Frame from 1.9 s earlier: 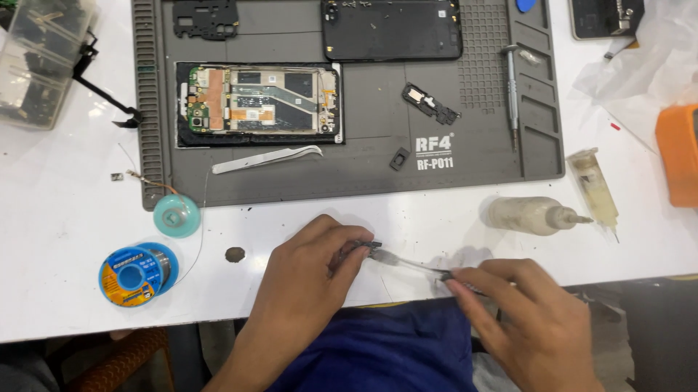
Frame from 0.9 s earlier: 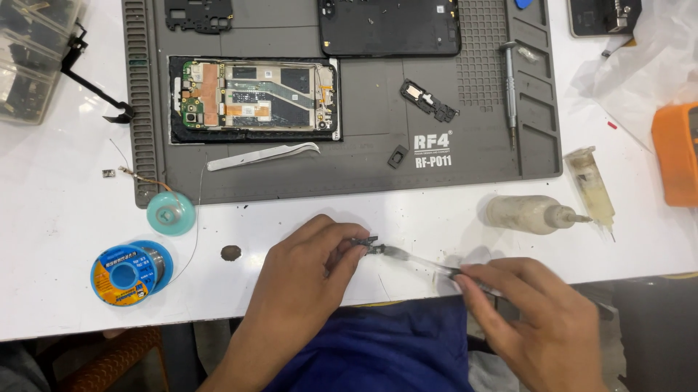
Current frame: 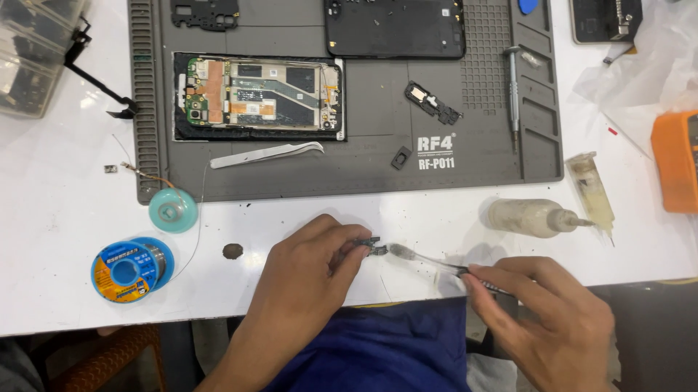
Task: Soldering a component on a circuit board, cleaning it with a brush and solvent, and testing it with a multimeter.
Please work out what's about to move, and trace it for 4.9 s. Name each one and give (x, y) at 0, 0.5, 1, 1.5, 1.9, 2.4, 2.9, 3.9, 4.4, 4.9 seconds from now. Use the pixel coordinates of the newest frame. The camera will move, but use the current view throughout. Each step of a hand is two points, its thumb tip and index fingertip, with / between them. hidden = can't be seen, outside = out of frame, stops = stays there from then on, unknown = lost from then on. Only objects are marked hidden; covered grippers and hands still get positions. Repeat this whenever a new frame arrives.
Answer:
black and grey toothbrush: (467, 272) (459, 274) (458, 269) (458, 277) (455, 280) (447, 279) (443, 276) (453, 276) (601, 221) (486, 232)
translucent solvent squeeze bottle: (530, 218) (530, 218) (530, 218) (530, 218) (530, 218) (530, 218) (530, 218) (530, 218) (530, 218) (453, 239)
right hand: (462, 276)/(471, 275) (460, 278)/(466, 273) (462, 273)/(470, 269) (455, 280)/(461, 273) (452, 285)/(458, 279) (452, 279)/(458, 276) (453, 284)/(454, 277) (454, 274)/(462, 272) (519, 245)/(585, 215) (469, 245)/(481, 220)

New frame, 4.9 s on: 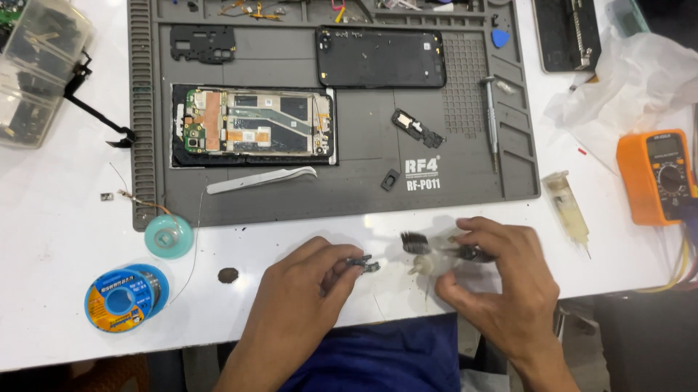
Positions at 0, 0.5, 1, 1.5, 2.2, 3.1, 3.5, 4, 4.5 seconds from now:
black and grey toothbrush: (469, 252) (464, 293) (459, 305) (540, 310) (472, 298) (437, 283) (424, 290) (426, 294) (431, 290)
translucent solvent squeeze bottle: (438, 259) (430, 261) (428, 264) (515, 242) stops
left hand: (358, 273)/(363, 261) (356, 273)/(361, 260) (357, 272)/(362, 260) (357, 273)/(363, 261) (357, 274)/(361, 261) (351, 280)/(349, 271) stops
right hand: (455, 264)/(464, 240) (441, 271)/(449, 259) (440, 271)/(443, 263) (502, 261)/(518, 231) (458, 313)/(469, 287) (436, 289)/(441, 281) (427, 296)/(427, 287) (428, 300)/(426, 289) (431, 298)/(432, 291)

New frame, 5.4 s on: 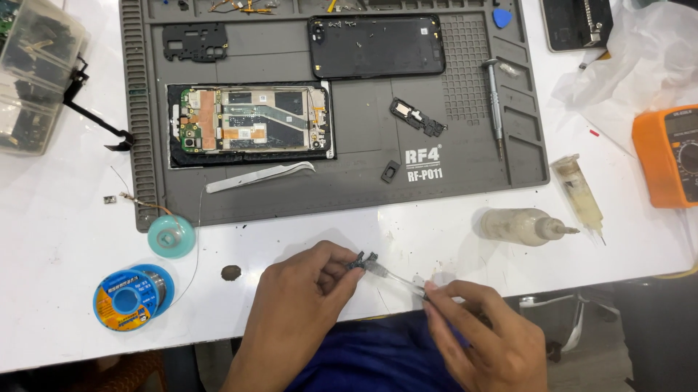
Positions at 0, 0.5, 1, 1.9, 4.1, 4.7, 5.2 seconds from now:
small circuit board: (363, 260) (361, 265) (360, 263) (381, 277) hidden hidden (368, 289)
black and grey toothbrush: (425, 293) (444, 279) (436, 282) (466, 283) (644, 204) stops
white tissue: (635, 68) (635, 68) (635, 68) (635, 68) (423, 316) (392, 287) (419, 262)
left hand: (359, 277)/(353, 266) (358, 278)/(353, 268) (359, 279)/(354, 267) (368, 298)/(377, 292) (396, 358)/(396, 360) (370, 307)/(354, 302) (362, 302)/(352, 287)
right hand: (435, 294)/(435, 284) (441, 292)/(442, 281) (441, 294)/(440, 279) (467, 303)/(463, 284) (428, 330)/(433, 310) (425, 271)/(401, 270) (442, 259)/(426, 252)

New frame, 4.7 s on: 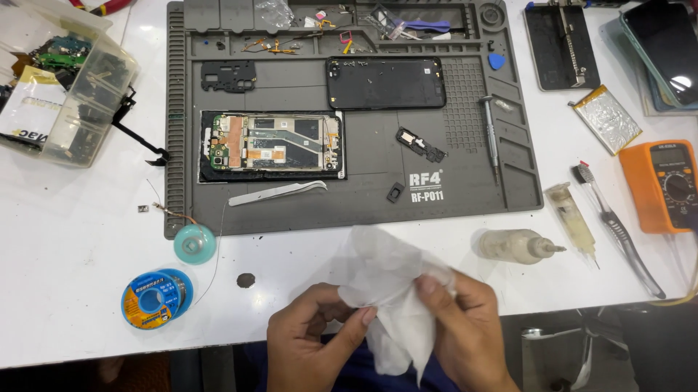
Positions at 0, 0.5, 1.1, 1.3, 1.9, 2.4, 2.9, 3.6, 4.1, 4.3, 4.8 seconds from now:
white tissue: (393, 294) (421, 273) (397, 288) (391, 292) (447, 257) (398, 290) (393, 279) (405, 256) (400, 276) (394, 266) (395, 278)
left hand: (372, 312)/(358, 307) (365, 308)/(356, 294) (363, 302)/(357, 290) (366, 306)/(360, 291) (351, 291)/(350, 286) (368, 310)/(366, 293) (369, 306)/(366, 293) (364, 300)/(358, 292) (370, 306)/(364, 294) (363, 300)/(356, 291) (365, 303)/(357, 292)
right hand: (423, 279)/(401, 278) (440, 270)/(425, 264) (405, 270)/(396, 298) (393, 290)/(386, 291) (477, 266)/(454, 226) (378, 300)/(383, 293) (380, 291)/(382, 282) (417, 265)/(412, 254) (385, 289)/(392, 277) (408, 267)/(395, 261) (387, 290)/(393, 272)

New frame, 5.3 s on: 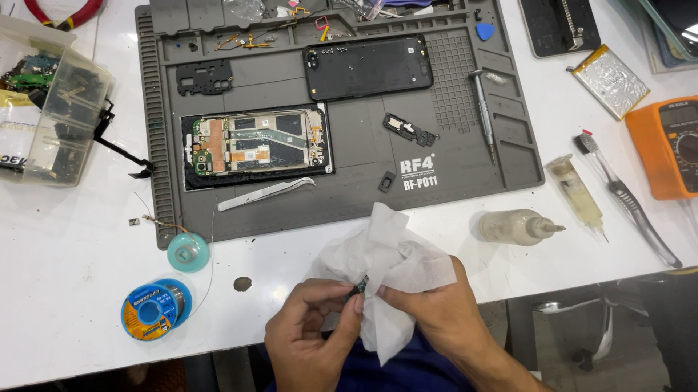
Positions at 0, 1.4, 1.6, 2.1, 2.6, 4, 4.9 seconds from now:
small circuit board: (359, 289) (363, 288) (365, 294) (368, 291) (340, 284) (372, 295) (367, 288)
white tissue: (384, 272) (397, 262) (394, 275) (390, 262) (427, 271) (382, 285) (377, 268)
left hand: (359, 299)/(350, 291) (358, 299)/(349, 291) (361, 303)/(354, 294) (359, 302)/(352, 292) (330, 291)/(323, 285) (360, 304)/(354, 291) (367, 303)/(358, 286)
right hand: (373, 289)/(377, 265) (382, 284)/(389, 267) (387, 285)/(393, 274) (401, 264)/(399, 246) (441, 244)/(406, 246) (396, 266)/(379, 253) (401, 261)/(392, 242)

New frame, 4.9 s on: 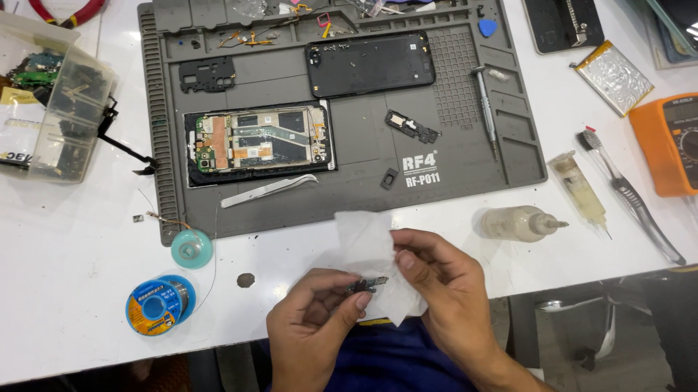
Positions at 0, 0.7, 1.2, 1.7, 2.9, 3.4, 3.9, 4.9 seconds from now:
small circuit board: (368, 285) (356, 301) (354, 298) hidden hidden (361, 276) (339, 267) (355, 278)
white tissue: (377, 265) (410, 261) (387, 258) (361, 284) (416, 255) (403, 255) (459, 219) (658, 90)
left hand: (367, 300)/(358, 282) (344, 314)/(344, 305) (347, 301)/(343, 287) (343, 293)/(340, 275) (362, 300)/(368, 254) (376, 292)/(372, 260) (342, 281)/(334, 244) (352, 286)/(357, 266)
right hand: (401, 258)/(392, 239) (430, 253)/(429, 242) (412, 250)/(409, 239) (376, 297)/(383, 258) (446, 263)/(442, 240) (434, 255)/(427, 231) unknown

